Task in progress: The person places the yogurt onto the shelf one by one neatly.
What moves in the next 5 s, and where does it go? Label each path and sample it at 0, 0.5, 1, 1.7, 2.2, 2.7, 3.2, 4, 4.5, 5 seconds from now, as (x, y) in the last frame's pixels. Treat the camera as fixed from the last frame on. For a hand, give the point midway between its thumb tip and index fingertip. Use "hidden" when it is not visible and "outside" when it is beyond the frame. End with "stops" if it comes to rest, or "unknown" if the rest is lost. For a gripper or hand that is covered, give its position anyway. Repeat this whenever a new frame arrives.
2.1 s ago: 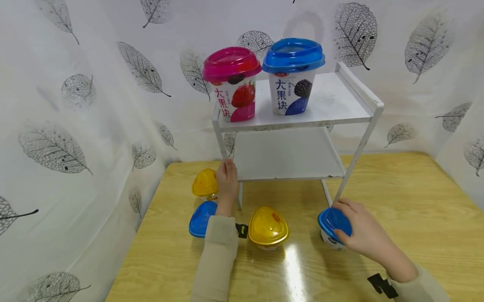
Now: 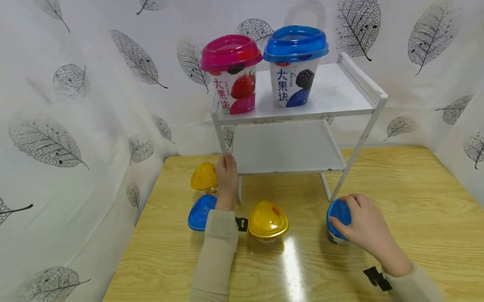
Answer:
blue-lidded blackberry yogurt cup: (339, 221) (339, 219) (343, 218) (345, 220) stops
right hand: (336, 211) (337, 212) (344, 206) (344, 210) (344, 211) (358, 209) (358, 218) (352, 222) stops

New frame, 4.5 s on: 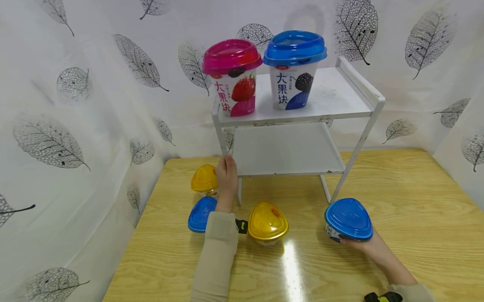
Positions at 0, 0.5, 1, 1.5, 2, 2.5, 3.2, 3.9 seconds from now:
blue-lidded blackberry yogurt cup: (348, 221) (348, 221) (350, 218) (352, 216) (354, 214) (362, 207) (370, 192) (375, 176)
right hand: (348, 224) (348, 224) (350, 220) (352, 215) (353, 212) (360, 207) (368, 192) (372, 177)

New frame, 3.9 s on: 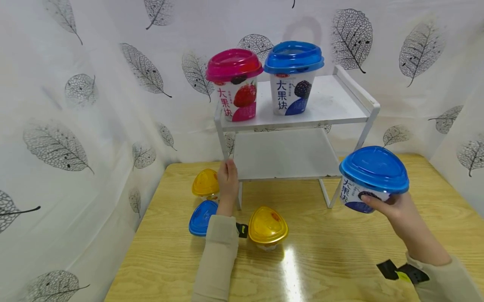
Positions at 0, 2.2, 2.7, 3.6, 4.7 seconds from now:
blue-lidded blackberry yogurt cup: (372, 179) hidden (384, 80) (365, 78) (361, 77)

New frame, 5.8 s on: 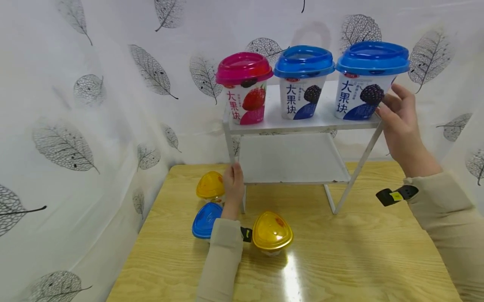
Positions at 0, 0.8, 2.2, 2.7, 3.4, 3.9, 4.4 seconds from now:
left hand: (238, 171) (240, 170) (235, 167) (260, 208) (273, 228) (266, 227) (268, 218)
right hand: (384, 94) (358, 129) (382, 136) stops

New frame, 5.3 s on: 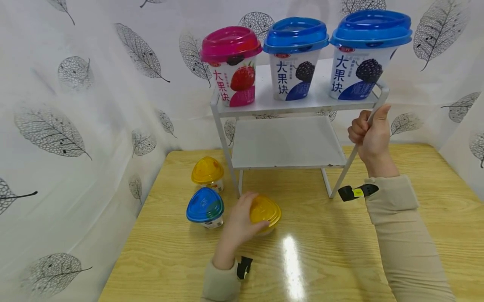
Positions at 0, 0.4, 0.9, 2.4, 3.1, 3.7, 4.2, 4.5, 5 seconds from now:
left hand: (264, 208) (266, 206) (266, 207) (265, 211) (257, 210) (258, 211) (252, 210) (250, 213) (255, 218)

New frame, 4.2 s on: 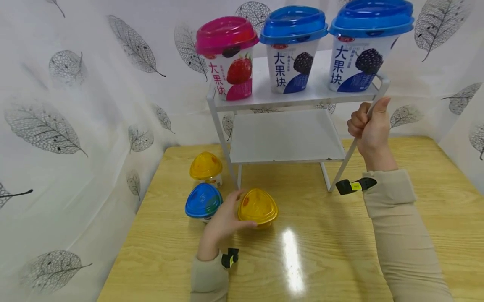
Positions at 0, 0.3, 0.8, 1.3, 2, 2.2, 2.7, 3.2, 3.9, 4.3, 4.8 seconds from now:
yellow-lidded yogurt cup: (257, 209) (257, 210) (258, 209) (259, 209) (258, 207) (256, 205) (255, 198) (261, 183) (274, 148) (272, 137) (272, 134)
left hand: (251, 206) (249, 209) (254, 213) (258, 213) (257, 212) (256, 210) (255, 203) (260, 190) (271, 155) (268, 142) (267, 137)

